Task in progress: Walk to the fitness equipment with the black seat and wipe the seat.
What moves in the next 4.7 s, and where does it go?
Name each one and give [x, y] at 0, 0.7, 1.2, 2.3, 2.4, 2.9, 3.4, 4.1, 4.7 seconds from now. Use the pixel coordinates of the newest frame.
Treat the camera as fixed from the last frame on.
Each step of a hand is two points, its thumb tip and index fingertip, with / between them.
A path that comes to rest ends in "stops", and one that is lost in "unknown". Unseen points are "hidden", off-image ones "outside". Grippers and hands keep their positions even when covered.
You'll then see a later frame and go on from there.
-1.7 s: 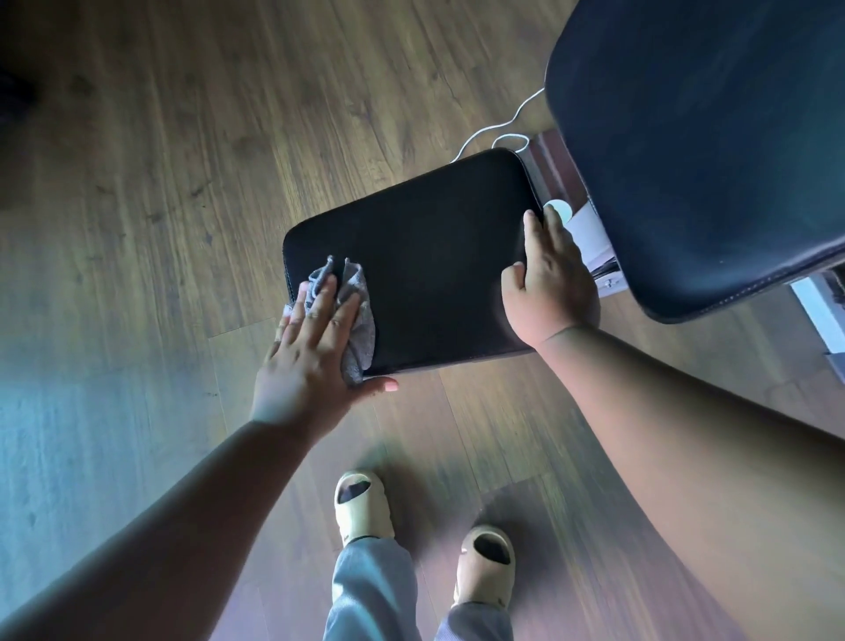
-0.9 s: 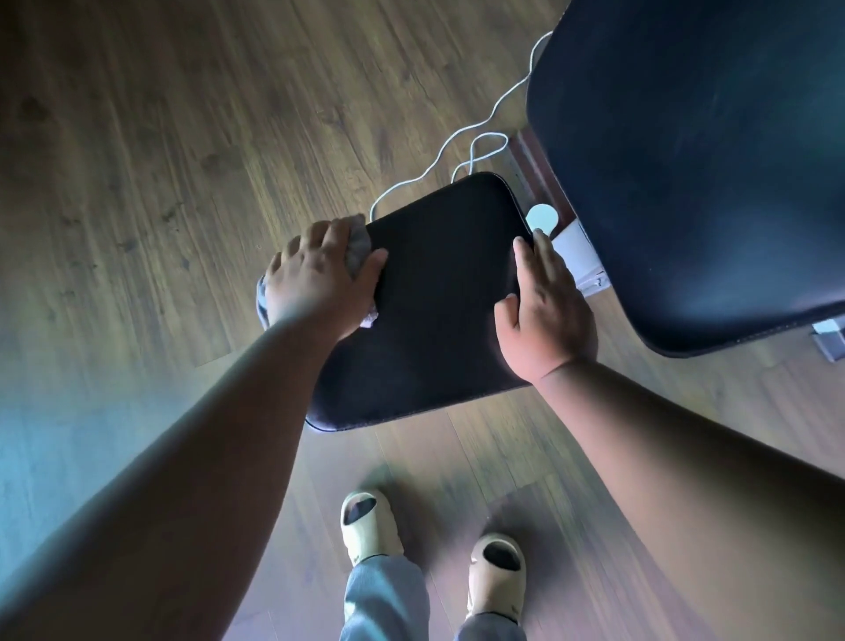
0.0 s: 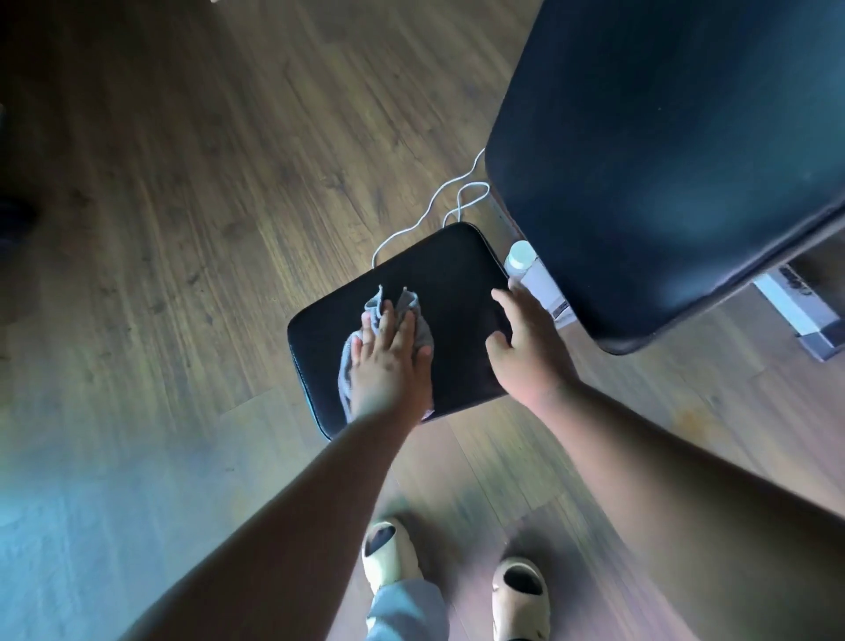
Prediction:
gray towel: [385, 337] [433, 273] [440, 281] [374, 356] [407, 377] [344, 406] [340, 405] [336, 401] [292, 383]
left hand: [431, 343]/[417, 312] [353, 336]/[351, 279] [348, 339]/[357, 279] [343, 342]/[358, 290] [340, 344]/[358, 288] [345, 341]/[363, 297] [337, 342]/[354, 312] [335, 341]/[355, 300] [285, 324]/[305, 312]
right hand: [501, 339]/[498, 297] [411, 288]/[430, 253] [411, 289]/[438, 260] [369, 375]/[391, 335] [406, 382]/[429, 356] [341, 423]/[360, 382] [345, 421]/[354, 387] [330, 418]/[349, 381] [289, 403]/[316, 351]

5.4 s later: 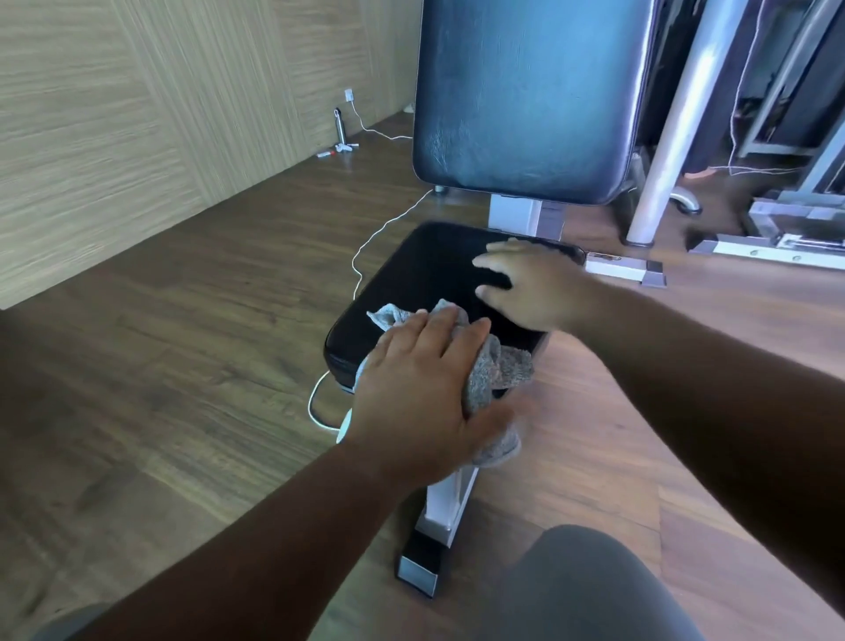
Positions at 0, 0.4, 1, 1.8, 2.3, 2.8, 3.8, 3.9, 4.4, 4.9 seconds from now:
gray towel: [469, 370] [399, 361] [404, 286] [421, 278] [416, 285] [410, 300] [431, 349] [432, 348] [432, 345] [447, 232]
left hand: [504, 400]/[475, 327] [432, 375]/[404, 328] [434, 270]/[394, 268] [452, 266]/[433, 240] [435, 280]/[421, 243] [429, 294]/[419, 254] [463, 363]/[448, 335] [464, 359]/[448, 335] [460, 355]/[446, 339] [470, 172]/[452, 218]
right hand: [477, 285]/[469, 261] [476, 285]/[468, 261] [476, 282]/[469, 259] [476, 284]/[470, 258] [476, 284]/[470, 259] [479, 282]/[469, 262] [487, 285]/[472, 264] [487, 284]/[473, 267] [490, 305]/[485, 280] [532, 189]/[510, 220]

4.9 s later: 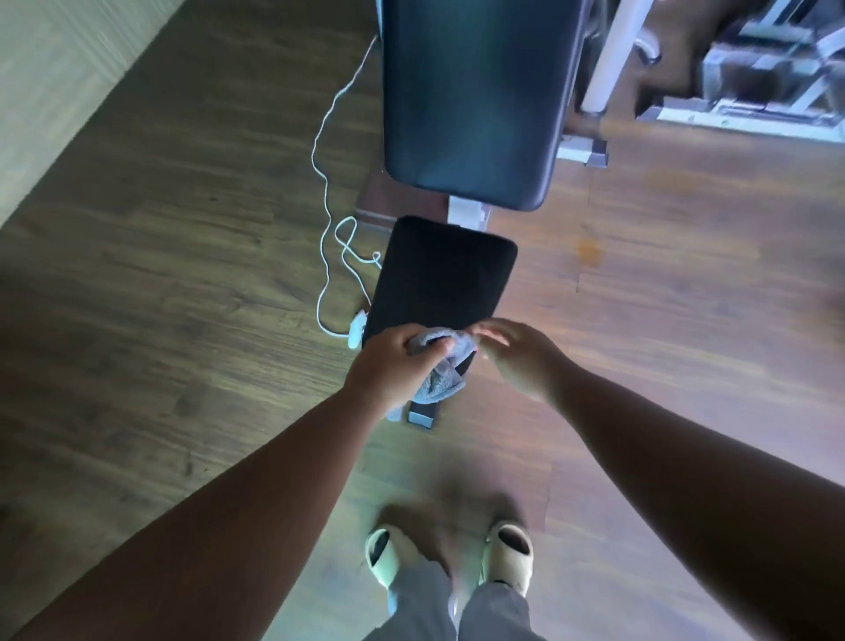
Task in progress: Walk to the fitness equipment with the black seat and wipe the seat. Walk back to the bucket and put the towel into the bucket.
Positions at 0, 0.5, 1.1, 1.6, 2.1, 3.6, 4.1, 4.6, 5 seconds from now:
gray towel: [440, 363] [664, 438] hidden hidden hidden hidden hidden hidden hidden
left hand: [447, 339]/[439, 344] [807, 434]/[760, 386] unknown
right hand: [474, 334]/[465, 331] [787, 395]/[790, 390] unknown

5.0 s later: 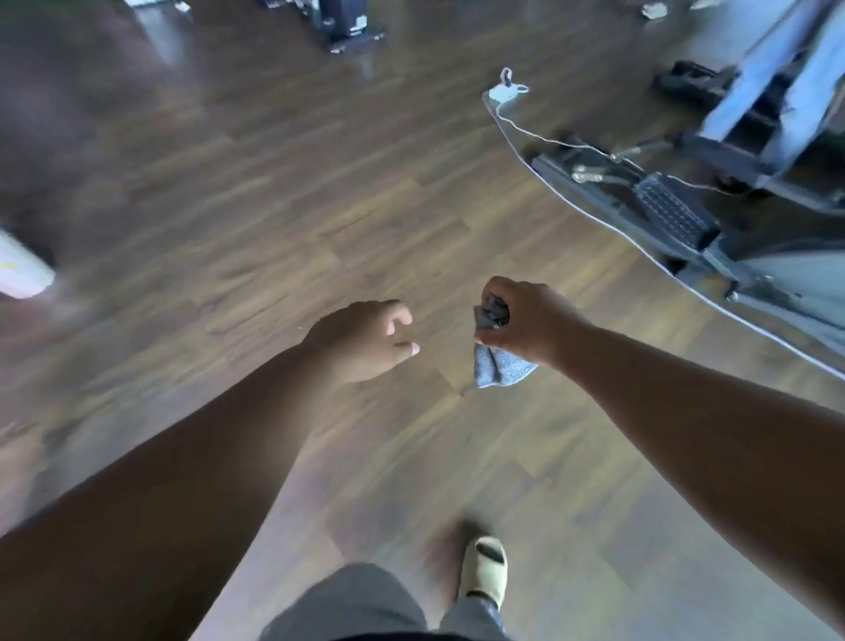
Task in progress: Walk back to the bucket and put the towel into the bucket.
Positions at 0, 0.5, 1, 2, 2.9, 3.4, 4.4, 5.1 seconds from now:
gray towel: [499, 352] [333, 186] [256, 73] outside outside outside outside [0, 217]
left hand: [421, 342]/[412, 320] [269, 199]/[262, 192] [202, 83]/[196, 84] outside outside outside outside [1, 223]/outside
right hand: [478, 334]/[488, 310] [308, 173]/[313, 154] [239, 68]/[240, 54] outside outside outside [1, 203]/[6, 207] outside

